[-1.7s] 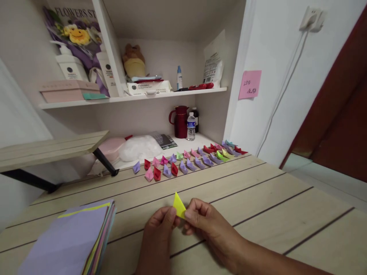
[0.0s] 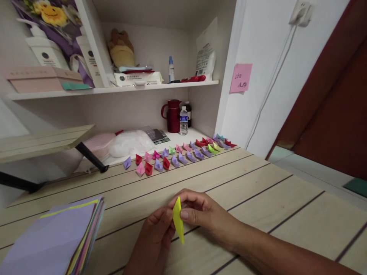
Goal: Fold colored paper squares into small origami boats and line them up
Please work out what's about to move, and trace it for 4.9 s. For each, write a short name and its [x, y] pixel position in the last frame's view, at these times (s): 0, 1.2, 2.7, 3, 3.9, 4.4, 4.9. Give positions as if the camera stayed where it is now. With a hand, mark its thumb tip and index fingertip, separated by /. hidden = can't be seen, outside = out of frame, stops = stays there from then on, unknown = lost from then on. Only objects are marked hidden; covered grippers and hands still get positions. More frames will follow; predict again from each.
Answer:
yellow origami paper boat: [178, 219] [177, 217] [181, 217] [184, 209] [177, 217] [169, 216] [170, 211]
left hand: [176, 209]/[174, 223] [177, 208]/[173, 221] [173, 207]/[175, 218] [165, 206]/[179, 200] [178, 216]/[181, 206] [173, 214]/[179, 223] [171, 209]/[178, 224]
right hand: [180, 217]/[172, 208] [180, 218]/[171, 208] [179, 219]/[177, 213] [185, 209]/[187, 212] [185, 218]/[184, 219] [176, 220]/[166, 218] [177, 216]/[169, 201]

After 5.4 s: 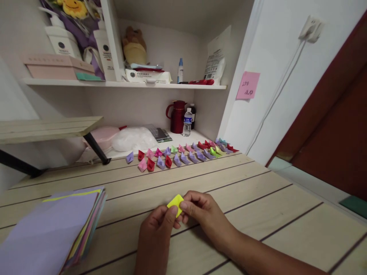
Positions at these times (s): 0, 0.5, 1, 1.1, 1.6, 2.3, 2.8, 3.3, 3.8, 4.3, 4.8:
yellow origami paper boat: [175, 205] [177, 202] [179, 204] [182, 198] [185, 192] [184, 193] [182, 194] [177, 198] [177, 208] [177, 206] [175, 205]
left hand: [177, 205]/[177, 227] [182, 209]/[180, 219] [185, 212]/[183, 230] [186, 212]/[187, 218] [177, 211]/[181, 206] [176, 212]/[179, 204] [179, 213]/[183, 205] [165, 197]/[170, 203] [167, 201]/[171, 206] [171, 208]/[174, 207] [178, 209]/[179, 207]
right hand: [180, 203]/[181, 214] [180, 198]/[183, 211] [184, 197]/[190, 209] [187, 192]/[192, 205] [190, 187]/[191, 195] [188, 188]/[190, 197] [188, 190]/[190, 200] [182, 196]/[182, 204] [185, 202]/[180, 207] [181, 206]/[176, 198] [177, 215]/[174, 200]

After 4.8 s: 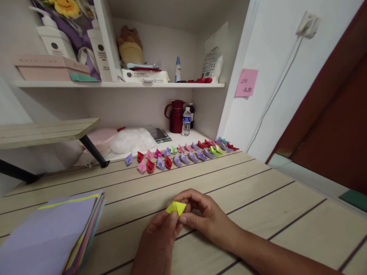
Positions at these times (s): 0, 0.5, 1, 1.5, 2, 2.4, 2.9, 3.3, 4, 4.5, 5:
yellow origami paper boat: [177, 208] [178, 209] [177, 211] [179, 212] [176, 214] [177, 213] [182, 214] [182, 211] [182, 208] stops
left hand: [180, 213]/[181, 210] [174, 208]/[179, 211] [177, 208]/[183, 207] [176, 211]/[182, 208] [175, 210]/[178, 209] [180, 211]/[182, 210] [179, 210]/[183, 212] [192, 219]/[187, 209] [190, 221]/[176, 203] [187, 219]/[176, 201] [188, 218]/[179, 198]
right hand: [179, 219]/[175, 203] [181, 212]/[176, 205] [179, 231]/[173, 201] [178, 224]/[174, 207] [183, 218]/[175, 195] [188, 216]/[174, 201] [189, 214]/[177, 207] [192, 212]/[180, 208] [192, 211]/[180, 209] [186, 220]/[178, 207] [187, 209]/[183, 203]

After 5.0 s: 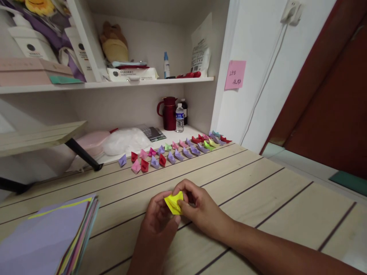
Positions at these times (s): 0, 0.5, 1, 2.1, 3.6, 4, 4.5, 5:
left hand: [180, 214]/[171, 195] [175, 208]/[161, 192] [176, 210]/[172, 208] [172, 207]/[170, 201] [165, 202]/[173, 205] [166, 200]/[174, 199] [167, 203]/[171, 200] [168, 204]/[168, 203]
right hand: [179, 204]/[174, 199] [177, 201]/[179, 194] [171, 205]/[177, 202] [172, 206]/[165, 200] [174, 209]/[170, 208] [170, 216]/[168, 200] [170, 215]/[165, 200] [170, 211]/[164, 201]

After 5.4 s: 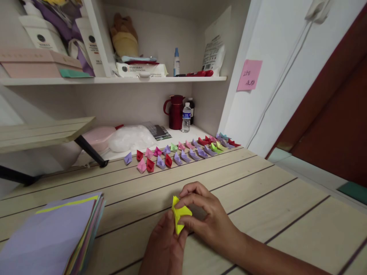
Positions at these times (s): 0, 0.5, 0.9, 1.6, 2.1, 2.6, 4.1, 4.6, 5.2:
yellow origami paper boat: [179, 215] [180, 211] [180, 207] [181, 212] [182, 213] [183, 211] [185, 220] [182, 208] [183, 211]
left hand: [175, 211]/[176, 209] [174, 212]/[176, 208] [185, 216]/[181, 205] [177, 214]/[179, 209] [178, 213]/[178, 208] [176, 210]/[182, 209] [183, 220]/[182, 217] [177, 213]/[172, 210] [180, 220]/[183, 215]
right hand: [180, 217]/[175, 210] [181, 211]/[177, 202] [184, 207]/[178, 200] [179, 223]/[177, 209] [182, 220]/[179, 210] [186, 210]/[186, 210] [181, 221]/[187, 218] [184, 206]/[186, 207] [185, 209]/[188, 216]

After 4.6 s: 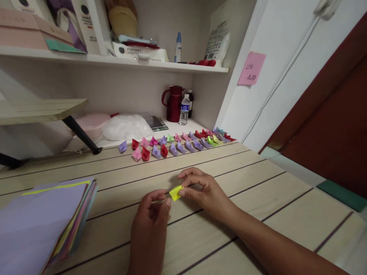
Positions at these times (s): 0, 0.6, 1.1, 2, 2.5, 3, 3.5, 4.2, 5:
yellow origami paper boat: [175, 193] [176, 196] [174, 200] [179, 208] [182, 209] [177, 213] [176, 218] stops
left hand: [171, 197]/[166, 195] [173, 204]/[176, 200] [175, 202]/[174, 198] [171, 203]/[173, 206] [177, 205]/[172, 195] [169, 214]/[175, 211] [173, 215]/[174, 216] [171, 216]/[176, 218] [167, 218]/[175, 218]
right hand: [178, 191]/[179, 192] [179, 194]/[181, 200] [178, 200]/[182, 201] [178, 201]/[180, 203] [181, 202]/[181, 205] [178, 205]/[178, 208] [175, 210]/[176, 213] [182, 213]/[177, 210] [180, 212]/[180, 215]

